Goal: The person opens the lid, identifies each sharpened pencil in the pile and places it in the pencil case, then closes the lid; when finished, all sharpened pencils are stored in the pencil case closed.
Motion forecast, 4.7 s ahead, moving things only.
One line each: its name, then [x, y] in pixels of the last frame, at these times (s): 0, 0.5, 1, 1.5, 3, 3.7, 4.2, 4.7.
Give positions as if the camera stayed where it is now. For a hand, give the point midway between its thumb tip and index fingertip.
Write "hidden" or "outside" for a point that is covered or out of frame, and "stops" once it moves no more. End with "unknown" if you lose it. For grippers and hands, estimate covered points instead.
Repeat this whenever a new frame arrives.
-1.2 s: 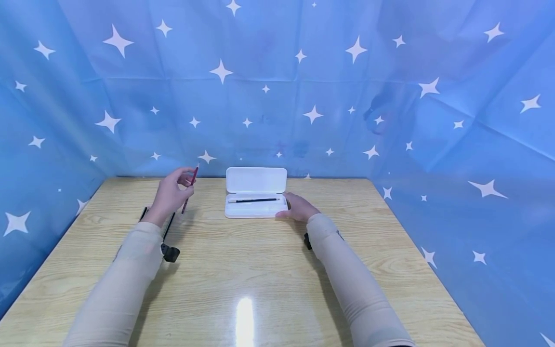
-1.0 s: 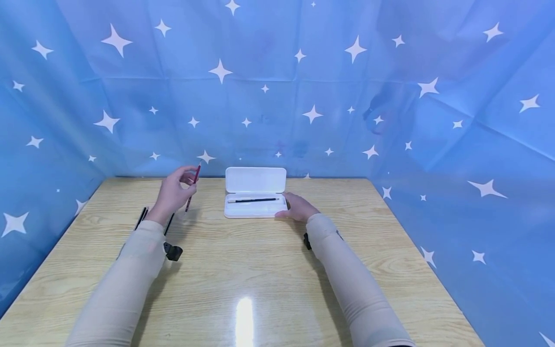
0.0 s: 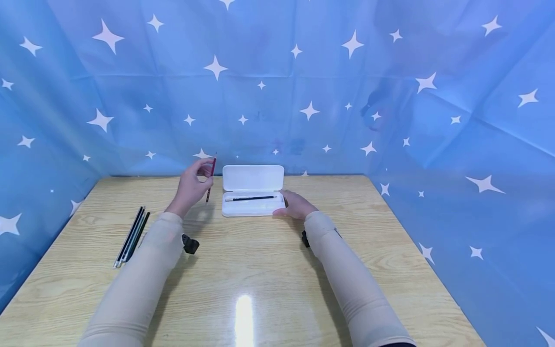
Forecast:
red pencil: [211, 179] [220, 177] [225, 178] [226, 180] [249, 188] [252, 201] stops
left hand: [219, 170] [228, 167] [232, 170] [234, 173] [250, 184] [235, 181] [214, 180] [182, 187]

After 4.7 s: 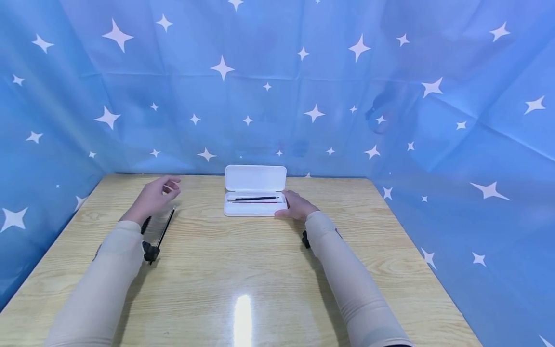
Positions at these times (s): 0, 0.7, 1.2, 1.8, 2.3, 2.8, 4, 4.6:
left hand: [187, 186] [161, 195] [151, 208] [154, 215] [165, 217] [154, 214] [154, 222] [157, 221]

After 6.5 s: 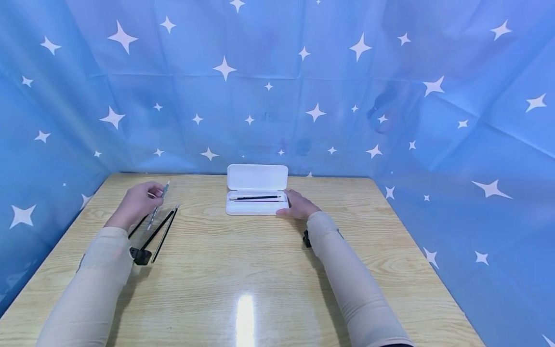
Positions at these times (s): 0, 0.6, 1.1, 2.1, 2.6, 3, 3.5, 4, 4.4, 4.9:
light blue pencil: [159, 204] [169, 192] [180, 188] [209, 183] [220, 182] [227, 181] [231, 181] [231, 182] [236, 184] [247, 187]
left hand: [170, 195] [177, 186] [187, 180] [215, 175] [226, 175] [233, 175] [238, 176] [238, 177] [246, 181] [248, 184]

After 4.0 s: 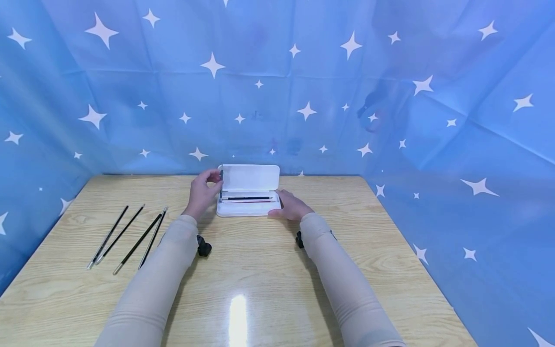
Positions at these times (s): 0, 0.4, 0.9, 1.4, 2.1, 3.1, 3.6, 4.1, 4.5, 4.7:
light blue pencil: [221, 183] [226, 185] [238, 188] [248, 202] stops
left hand: [228, 177] [236, 182] [239, 184] [222, 182] [179, 186] [143, 210] [141, 217] unknown

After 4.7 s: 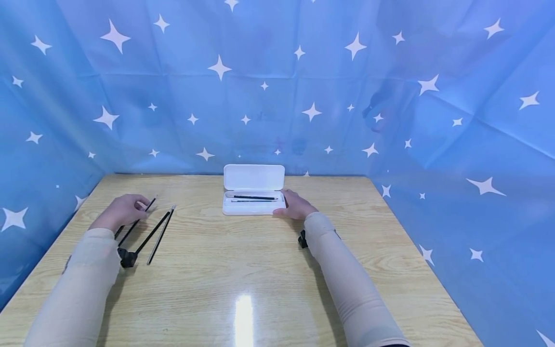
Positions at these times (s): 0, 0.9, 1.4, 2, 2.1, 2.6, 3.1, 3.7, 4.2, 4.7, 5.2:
black sharpened pencil: [137, 222] [141, 217] [153, 211] [163, 198] [164, 197] [176, 190] [186, 185] [198, 181] [208, 177] [216, 175] [222, 174]
left hand: [154, 209] [160, 201] [170, 194] [176, 184] [176, 182] [185, 177] [194, 173] [205, 169] [214, 165] [221, 164] [227, 164]

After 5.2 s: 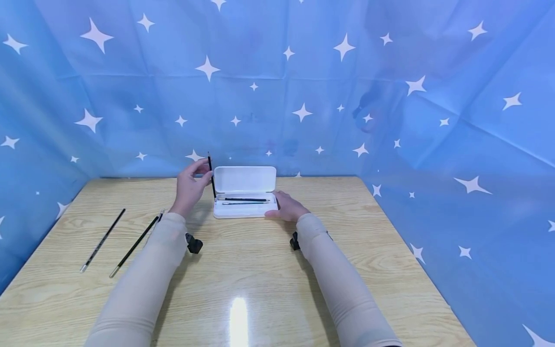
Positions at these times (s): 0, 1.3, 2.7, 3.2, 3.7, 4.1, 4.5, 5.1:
black sharpened pencil: [212, 176] [226, 181] [244, 199] stops
left hand: [217, 166] [235, 175] [227, 182] [221, 182] [197, 185] [176, 188] [161, 194] [128, 203]

